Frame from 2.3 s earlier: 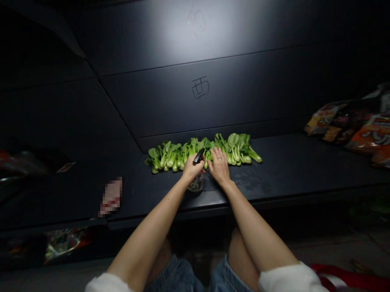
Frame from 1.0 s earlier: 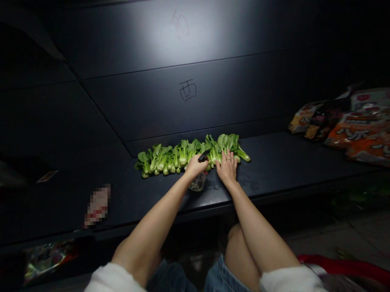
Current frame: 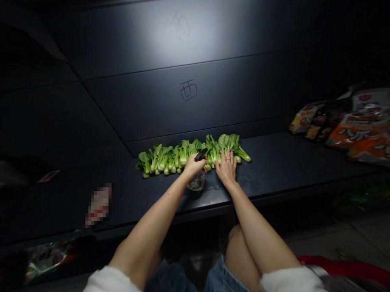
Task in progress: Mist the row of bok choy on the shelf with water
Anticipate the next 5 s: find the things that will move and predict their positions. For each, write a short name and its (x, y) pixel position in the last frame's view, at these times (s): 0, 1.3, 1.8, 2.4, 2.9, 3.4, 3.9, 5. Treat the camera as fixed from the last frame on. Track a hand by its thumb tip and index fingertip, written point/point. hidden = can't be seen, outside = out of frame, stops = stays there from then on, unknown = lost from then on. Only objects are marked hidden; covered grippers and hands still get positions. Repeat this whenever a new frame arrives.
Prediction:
clear spray bottle with black trigger: (196, 177) (173, 184) (167, 186) (157, 187) (156, 188) (173, 183) (182, 179) (181, 181)
left hand: (207, 163)/(207, 160) (180, 164)/(180, 161) (173, 166)/(171, 163) (161, 167)/(159, 164) (162, 168)/(161, 166) (180, 165)/(179, 162) (194, 169)/(185, 155) (167, 164)/(151, 144)
right hand: (217, 161)/(221, 151) (214, 163)/(212, 152) (210, 163)/(208, 152) unknown

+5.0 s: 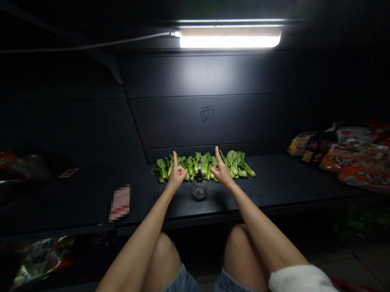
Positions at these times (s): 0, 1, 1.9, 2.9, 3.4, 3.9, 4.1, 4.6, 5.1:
clear spray bottle with black trigger: (199, 186) (199, 186) (199, 187) (209, 185) (206, 186) (206, 184) (203, 184) (197, 185) (192, 185)
left hand: (188, 171)/(175, 153) (176, 155)/(182, 177) (174, 177)/(184, 186) (170, 181)/(173, 179) (170, 179)/(168, 172) (169, 178)/(169, 172) (164, 178)/(165, 174) (165, 182)/(164, 176) (164, 182)/(163, 176)
right hand: (213, 170)/(216, 149) (219, 149)/(214, 170) (194, 183)/(203, 167) (197, 179)/(195, 174) (193, 178)/(192, 174) (193, 177)/(192, 174) (191, 178)/(190, 175) (184, 178)/(187, 176) (179, 177)/(182, 176)

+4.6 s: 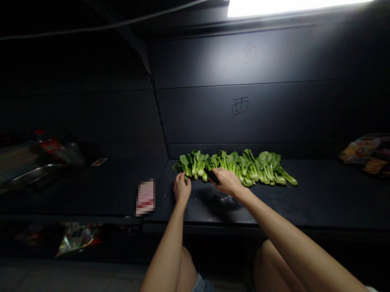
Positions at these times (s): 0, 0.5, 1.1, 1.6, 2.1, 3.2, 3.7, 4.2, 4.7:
clear spray bottle with black trigger: (226, 188) (220, 187) (215, 188) (212, 191) (219, 191) (226, 189) (230, 190) stops
left hand: (187, 179)/(185, 172) (186, 179)/(185, 172) (186, 180)/(185, 173) (186, 181)/(185, 173) (186, 180)/(186, 173) (187, 181)/(188, 173) (177, 178)/(171, 174) (185, 183)/(178, 180) (201, 187)/(190, 183)
right hand: (210, 177)/(212, 176) (204, 176)/(207, 175) (199, 177)/(202, 177) (196, 181)/(199, 178) (203, 179)/(206, 178) (211, 178)/(211, 174) (214, 179)/(214, 177) (214, 179)/(214, 176) (217, 179)/(216, 176)

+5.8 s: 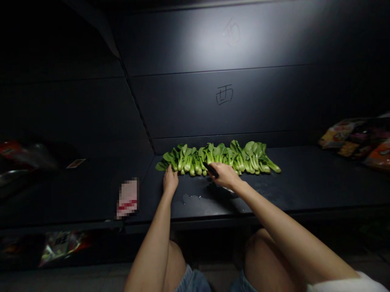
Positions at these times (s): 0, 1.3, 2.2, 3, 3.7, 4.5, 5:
left hand: (176, 171)/(170, 163) (180, 173)/(174, 162) (165, 172)/(159, 170) (171, 176)/(174, 174) (191, 180)/(180, 172) (174, 172)/(175, 165) (160, 164)/(160, 162)

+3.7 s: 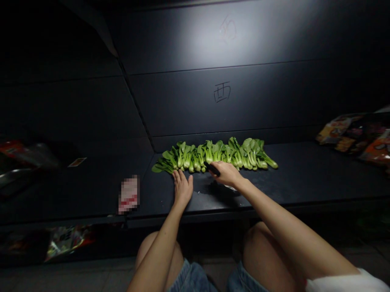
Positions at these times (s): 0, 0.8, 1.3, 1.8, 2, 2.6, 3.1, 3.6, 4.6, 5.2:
clear spray bottle with black trigger: (226, 179) (228, 178) (228, 178) (226, 179) (226, 178) (241, 179) (247, 179) (250, 179) (262, 179) (267, 180)
small green bok choy: (165, 168) (170, 162) (170, 166) stops
left hand: (190, 176)/(180, 169) (174, 169)/(175, 162) (160, 161)/(160, 160) (166, 168)/(166, 166) (168, 169)/(168, 167) (196, 166)/(190, 155) (206, 168)/(202, 157) (213, 169)/(209, 156) (225, 174)/(226, 162) (225, 174)/(225, 163)
right hand: (210, 171)/(210, 168) (212, 170)/(213, 168) (212, 170)/(213, 167) (211, 172)/(209, 167) (211, 172)/(210, 168) (225, 170)/(227, 167) (231, 170)/(231, 167) (238, 172)/(235, 166) (249, 171)/(247, 168) (253, 171)/(251, 167)

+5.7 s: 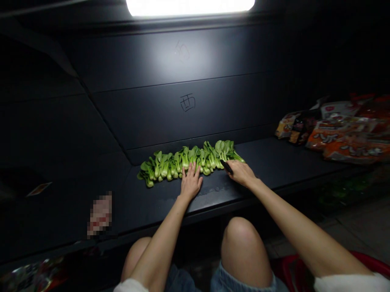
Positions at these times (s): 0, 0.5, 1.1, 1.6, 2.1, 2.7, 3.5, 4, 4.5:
clear spray bottle with black trigger: (240, 177) (245, 176) (247, 174) (245, 174) (240, 175) (233, 176) (224, 177) (219, 179) (218, 180)
right hand: (228, 170)/(226, 165) (231, 167)/(233, 165) (233, 164)/(235, 162) (233, 165)/(234, 162) (227, 165)/(229, 163) (222, 168)/(223, 166) (213, 171)/(213, 168) (210, 173)/(208, 170) (208, 174)/(206, 171)

